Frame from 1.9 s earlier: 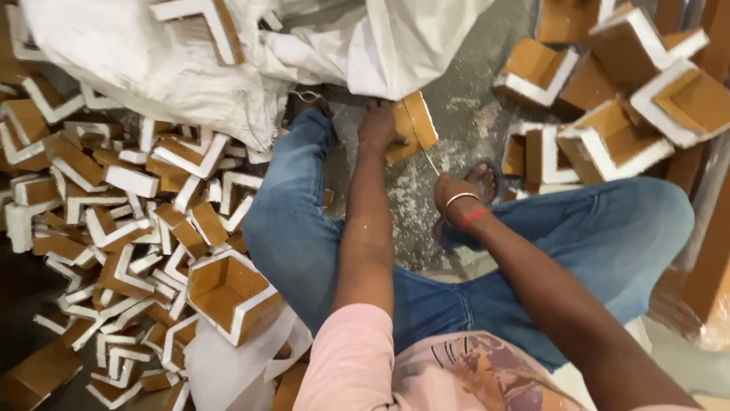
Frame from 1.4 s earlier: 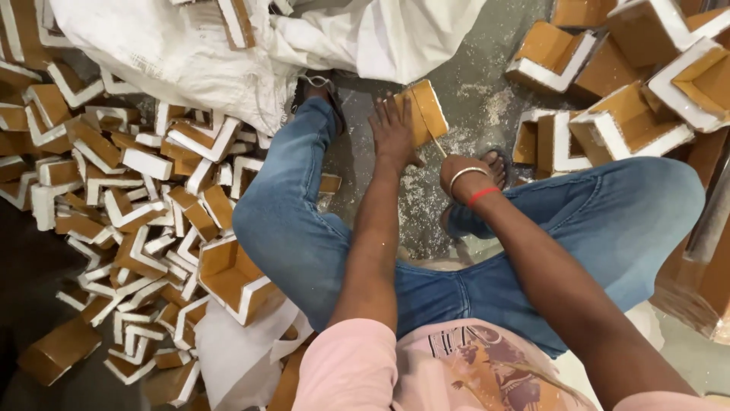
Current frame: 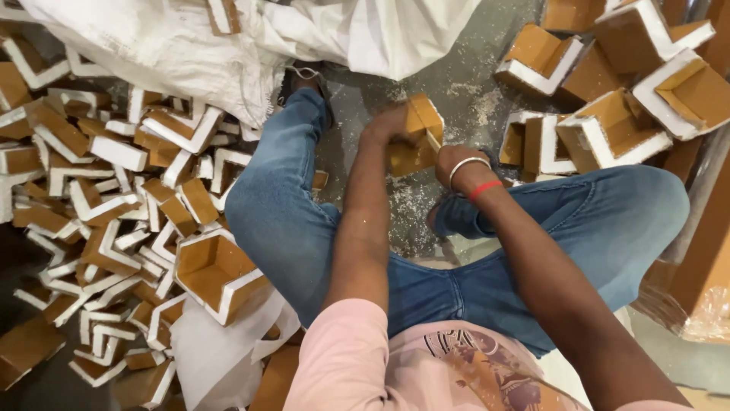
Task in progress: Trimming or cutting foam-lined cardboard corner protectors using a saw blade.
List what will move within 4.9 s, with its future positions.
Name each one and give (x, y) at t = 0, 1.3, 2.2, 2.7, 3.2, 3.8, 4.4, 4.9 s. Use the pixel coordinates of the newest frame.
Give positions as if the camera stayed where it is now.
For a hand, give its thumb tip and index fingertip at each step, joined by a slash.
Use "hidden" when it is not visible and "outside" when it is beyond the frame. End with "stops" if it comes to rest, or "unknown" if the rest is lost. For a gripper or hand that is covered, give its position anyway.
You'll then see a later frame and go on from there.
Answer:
saw blade with pale handle: (429, 134) (431, 134) (432, 131) (431, 136) (427, 145) (433, 149) (432, 158) (438, 174)
foam-lined cardboard corner protector: (415, 132) (409, 123) (420, 129) (417, 139) (415, 145) (415, 130) (417, 146) (419, 148)
left hand: (415, 151)/(404, 103) (400, 150)/(395, 107) (406, 157)/(406, 102) (415, 179)/(412, 111) (403, 159)/(411, 117) (406, 152)/(412, 115) stops
right hand: (444, 165)/(448, 165) (447, 174)/(452, 173) (441, 160)/(446, 161) (441, 168)/(446, 171) (439, 176)/(444, 172) (452, 193)/(458, 188) (451, 183)/(460, 174) (459, 211)/(461, 204)

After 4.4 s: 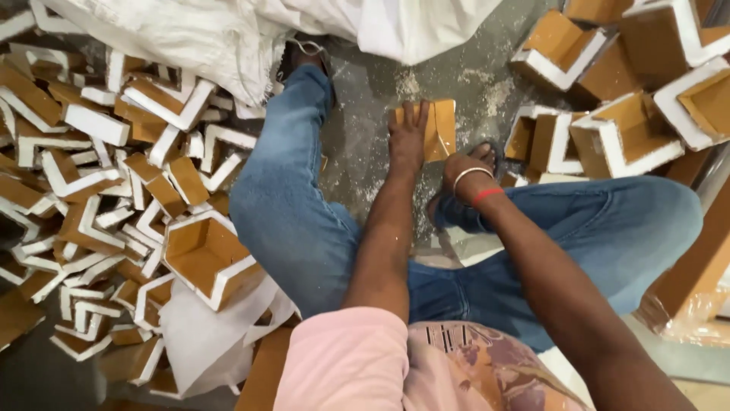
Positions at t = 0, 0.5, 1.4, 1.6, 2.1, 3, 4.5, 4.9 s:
saw blade with pale handle: (441, 144) (448, 162) (460, 164) (447, 154) (451, 150) (467, 158) (436, 201) hidden
foam-lined cardboard corner protector: (425, 129) (427, 131) (429, 116) (430, 126) (429, 116) (420, 114) (464, 101) (488, 74)
left hand: (414, 134)/(424, 93) (416, 139)/(426, 95) (420, 140)/(428, 95) (416, 148)/(428, 92) (418, 154)/(428, 97) (422, 156)/(425, 89) (475, 136)/(435, 66) (504, 114)/(450, 52)
right hand: (459, 171)/(469, 162) (466, 202)/(469, 195) (473, 205)/(478, 201) (463, 189)/(465, 186) (472, 194)/(477, 193) (487, 192)/(492, 194) (459, 215)/(459, 210) (467, 211)/(476, 192)

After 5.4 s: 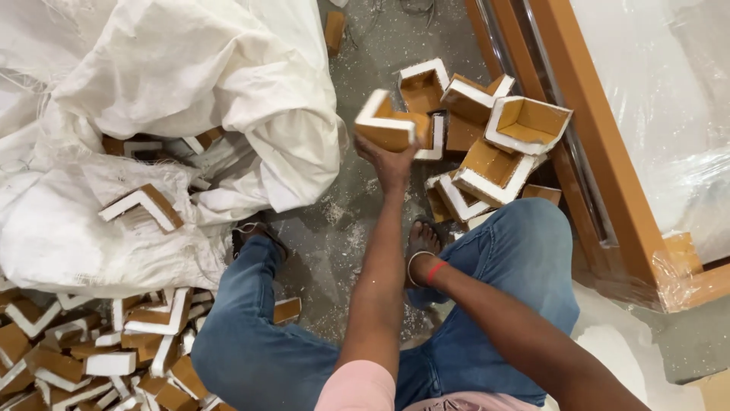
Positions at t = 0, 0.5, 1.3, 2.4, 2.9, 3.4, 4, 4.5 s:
saw blade with pale handle: hidden hidden (381, 253) (344, 221) (343, 149) (345, 157) (368, 210) (369, 217)
foam-lined cardboard corner protector: (386, 123) (437, 131) stops
foam-lined cardboard corner protector: hidden hidden (191, 117) (215, 180) (314, 213) (337, 240) (331, 196) (340, 193)
left hand: (423, 141)/(353, 131) (433, 185)/(415, 155) (213, 143)/(202, 133) (209, 205)/(208, 196) (314, 243)/(305, 230) (334, 250)/(317, 199) (345, 208)/(342, 195) (345, 208)/(346, 205)
right hand: (400, 268)/(422, 219) (407, 269)/(410, 256) (420, 254)/(421, 249) (376, 238)/(377, 227) (353, 218)/(362, 197) (356, 224)/(362, 206) (389, 238)/(398, 231) (393, 244)/(398, 234)

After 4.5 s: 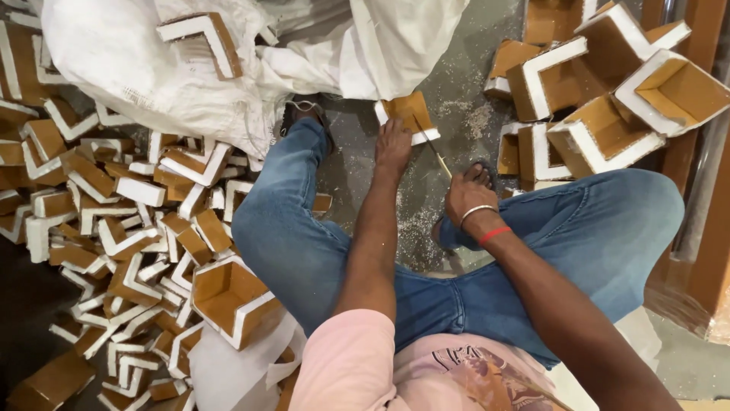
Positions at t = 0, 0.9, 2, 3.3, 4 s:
saw blade with pale handle: (437, 155) (433, 145) (433, 144) (435, 147) (416, 131)
foam-lined cardboard corner protector: (406, 119) (421, 152) (420, 151) (422, 153) (411, 145)
left hand: (406, 137)/(406, 134) (421, 139)/(411, 134) (418, 164)/(411, 125) (417, 158)/(413, 129) (412, 173)/(400, 118)
right hand: (455, 193)/(461, 183) (454, 191)/(460, 185) (453, 185)/(458, 177) (455, 187)/(464, 172) (432, 166)/(438, 165)

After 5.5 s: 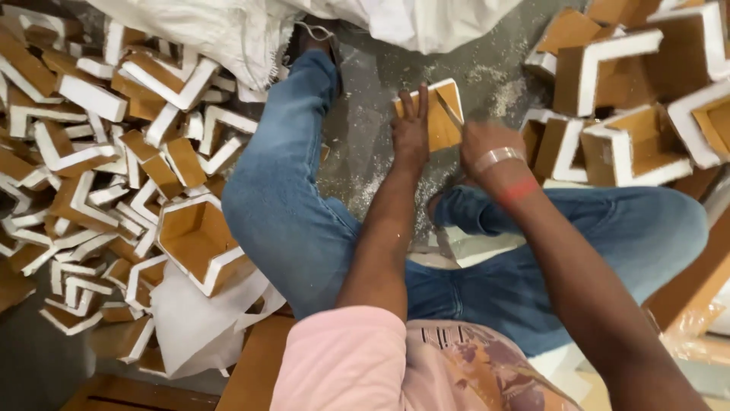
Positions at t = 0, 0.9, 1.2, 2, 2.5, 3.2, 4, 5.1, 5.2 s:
saw blade with pale handle: (448, 111) (448, 124) (449, 129) (452, 135) (457, 160) (450, 142) (450, 156) (451, 149) (451, 147)
right hand: (468, 139)/(470, 140) (465, 153)/(466, 151) (466, 162)/(466, 158) (468, 166)/(469, 162) (475, 189)/(478, 180) (473, 179)/(480, 163) (459, 201)/(461, 196) (469, 191)/(470, 189) (471, 187)/(473, 185)

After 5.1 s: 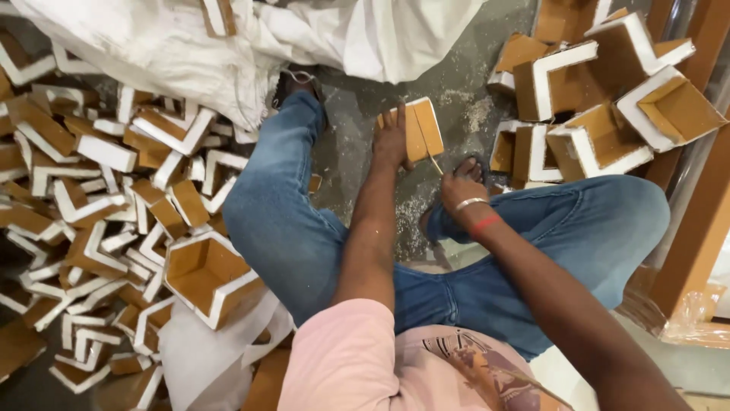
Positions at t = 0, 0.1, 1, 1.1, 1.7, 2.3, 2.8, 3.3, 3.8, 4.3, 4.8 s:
saw blade with pale handle: (430, 155) (430, 153) (424, 114) (424, 112) (428, 136) (428, 145) (428, 136) (427, 140) (428, 152) (438, 172) (439, 167)
left hand: (407, 169)/(400, 102) (409, 170)/(398, 102) (406, 158)/(402, 100) (404, 154)/(401, 97) (402, 141)/(400, 96) (402, 137)/(401, 95) (403, 136)/(400, 91) (403, 138)/(400, 93) (401, 138)/(400, 95) (401, 144)/(396, 96) (400, 145)/(395, 94)
right hand: (452, 191)/(454, 190) (453, 187)/(455, 186) (442, 151)/(444, 144) (442, 154)/(444, 149) (444, 160)/(446, 155) (446, 170)/(453, 153) (447, 170)/(457, 151) (442, 171)/(444, 167) (445, 184)/(449, 173) (453, 198)/(455, 192) (458, 196)/(461, 194)

